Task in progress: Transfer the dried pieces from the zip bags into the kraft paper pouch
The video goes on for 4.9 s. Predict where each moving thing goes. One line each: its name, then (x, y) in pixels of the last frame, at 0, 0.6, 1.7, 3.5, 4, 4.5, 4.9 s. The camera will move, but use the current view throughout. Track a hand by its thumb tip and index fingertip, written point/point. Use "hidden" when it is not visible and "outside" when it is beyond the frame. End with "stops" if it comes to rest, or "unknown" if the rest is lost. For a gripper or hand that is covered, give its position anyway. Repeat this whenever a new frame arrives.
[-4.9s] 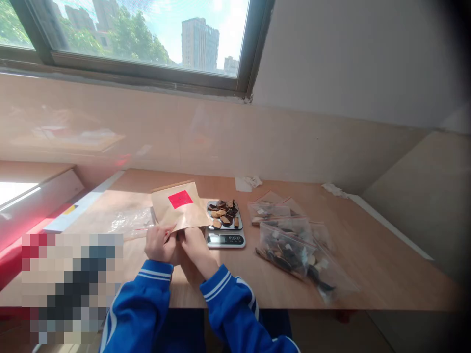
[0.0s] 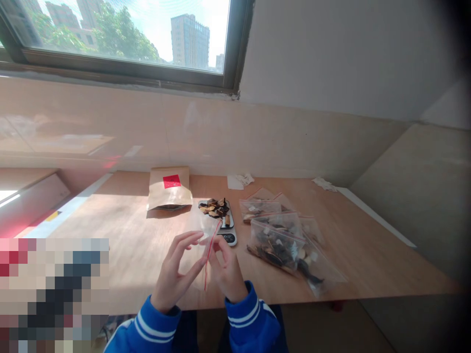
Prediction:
clear zip bag with red seal: (202, 245) (169, 247) (186, 239) (185, 238) (185, 241) stops
bunch of dried brown slices: (215, 211) (215, 211) (215, 211) (205, 207) (210, 211) stops
left hand: (201, 258)/(200, 236) (184, 274)/(181, 254) (167, 217)/(174, 212) (167, 218)/(172, 213) (176, 216)/(172, 208) (175, 216)/(174, 209) (166, 216)/(173, 211)
right hand: (207, 247)/(201, 247) (186, 256)/(180, 259) (227, 220)/(232, 216) (196, 204)/(198, 197) (220, 204)/(216, 201) (209, 221)/(207, 214) (217, 215)/(211, 210)

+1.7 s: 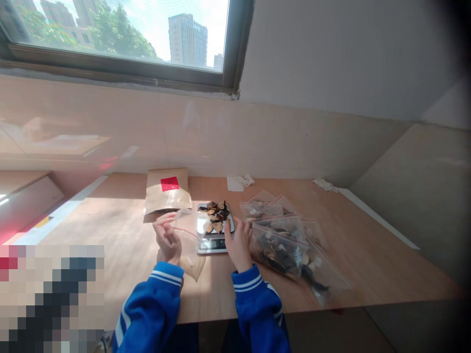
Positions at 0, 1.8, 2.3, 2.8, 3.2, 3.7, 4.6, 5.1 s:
bunch of dried brown slices: (216, 216) (206, 211) (211, 215) (212, 214) (212, 212) (205, 216) (211, 211) (213, 213)
right hand: (228, 224)/(233, 220) (196, 210)/(198, 202) (220, 208)/(216, 204) (209, 225)/(207, 218) (217, 219)/(211, 214) (190, 225)/(186, 216) (212, 214)/(215, 199) (217, 214)/(215, 213)

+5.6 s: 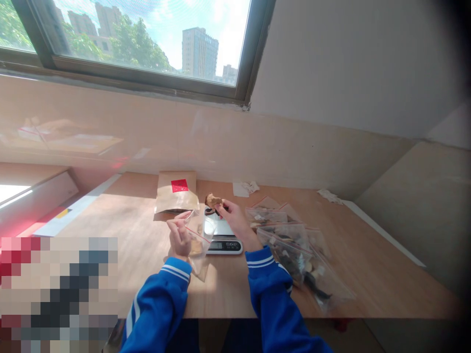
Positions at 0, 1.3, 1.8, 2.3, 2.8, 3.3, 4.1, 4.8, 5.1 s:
clear zip bag with red seal: (196, 246) hidden hidden hidden (184, 252) (185, 252) (185, 254) (201, 266) (221, 258)
bunch of dried brown slices: (214, 203) hidden hidden hidden (184, 259) (185, 259) (187, 261) (204, 273) (222, 260)
right hand: (216, 206)/(212, 208) (232, 224)/(228, 221) (215, 216)/(210, 215) (200, 228)/(200, 226) (202, 212)/(197, 216) (212, 217)/(208, 217) (204, 243)/(206, 236) (223, 251)/(227, 240) (236, 246)/(231, 245)

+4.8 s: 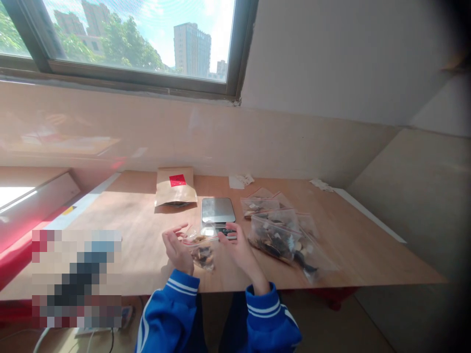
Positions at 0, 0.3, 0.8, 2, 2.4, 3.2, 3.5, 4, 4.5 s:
clear zip bag with red seal: (199, 249) (216, 240) (223, 244) (221, 242) (221, 246) (221, 249) stops
bunch of dried brown slices: (201, 255) (217, 242) (226, 250) (221, 245) (220, 249) (218, 253) stops
left hand: (171, 233)/(181, 231) (179, 231)/(181, 222) (205, 237)/(208, 238) (198, 232)/(197, 230) (197, 232)/(198, 232) (200, 236)/(199, 235) (196, 237)/(194, 237) (199, 240)/(197, 239) (200, 240)/(201, 238)
right hand: (218, 235)/(222, 227) (229, 229)/(225, 230) (239, 231)/(235, 232) (251, 228)/(246, 225) (250, 233)/(246, 232) (250, 236)/(244, 235) (251, 236)/(244, 236) (241, 240)/(239, 238) (243, 239)/(242, 238)

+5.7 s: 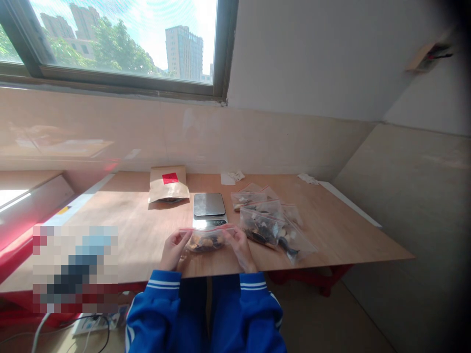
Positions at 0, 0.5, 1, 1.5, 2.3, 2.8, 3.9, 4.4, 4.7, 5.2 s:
bunch of dried brown slices: (205, 242) (207, 242) (206, 245) (208, 245) (207, 247) (208, 247) (208, 246) (207, 245) (206, 246) (213, 250)
left hand: (192, 232)/(194, 231) (193, 231)/(194, 232) (196, 234)/(195, 234) (196, 233)/(196, 233) (200, 237)/(200, 237) (203, 238)/(205, 238) (208, 237)/(208, 237) (198, 230)/(202, 233) (189, 225)/(200, 234) (184, 223)/(208, 232)
right hand: (224, 231)/(221, 228) (223, 231)/(222, 232) (220, 233)/(219, 228) (219, 231)/(219, 230) (216, 237)/(214, 234) (217, 236)/(215, 235) (210, 234)/(210, 234) (218, 228)/(209, 232) (230, 226)/(208, 235) (248, 221)/(226, 226)

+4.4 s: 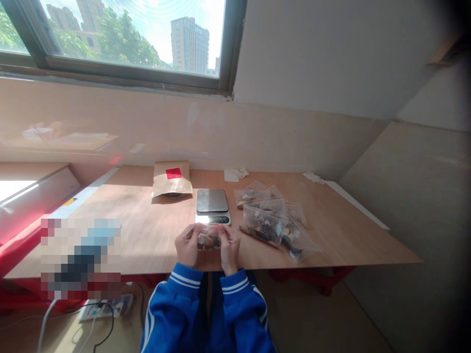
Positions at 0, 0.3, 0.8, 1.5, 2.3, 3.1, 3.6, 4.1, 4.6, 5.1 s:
kraft paper pouch with red label: (172, 180) (172, 180) (172, 180) (172, 180) (172, 180) (173, 177) (172, 171) (176, 172) stops
clear zip bag with red seal: (209, 237) (209, 238) (217, 240) (259, 234) (259, 224) stops
bunch of dried brown slices: (209, 240) (208, 241) (216, 246) (258, 238) (258, 227) stops
left hand: (201, 225)/(204, 228) (191, 220)/(202, 229) (187, 218)/(210, 227) (184, 222)/(196, 229) (184, 224)/(196, 234) (164, 192)/(164, 188) (159, 151)/(156, 157) (155, 150)/(151, 152) (172, 194)/(151, 181) (170, 213)/(169, 209)
right hand: (221, 224)/(211, 228) (233, 223)/(210, 231) (251, 218)/(229, 222) (263, 227)/(261, 216) (262, 216)/(260, 208) (263, 216)/(259, 210) (262, 216)/(259, 209) (262, 217)/(259, 210) (261, 216)/(259, 211) (263, 217)/(256, 214)

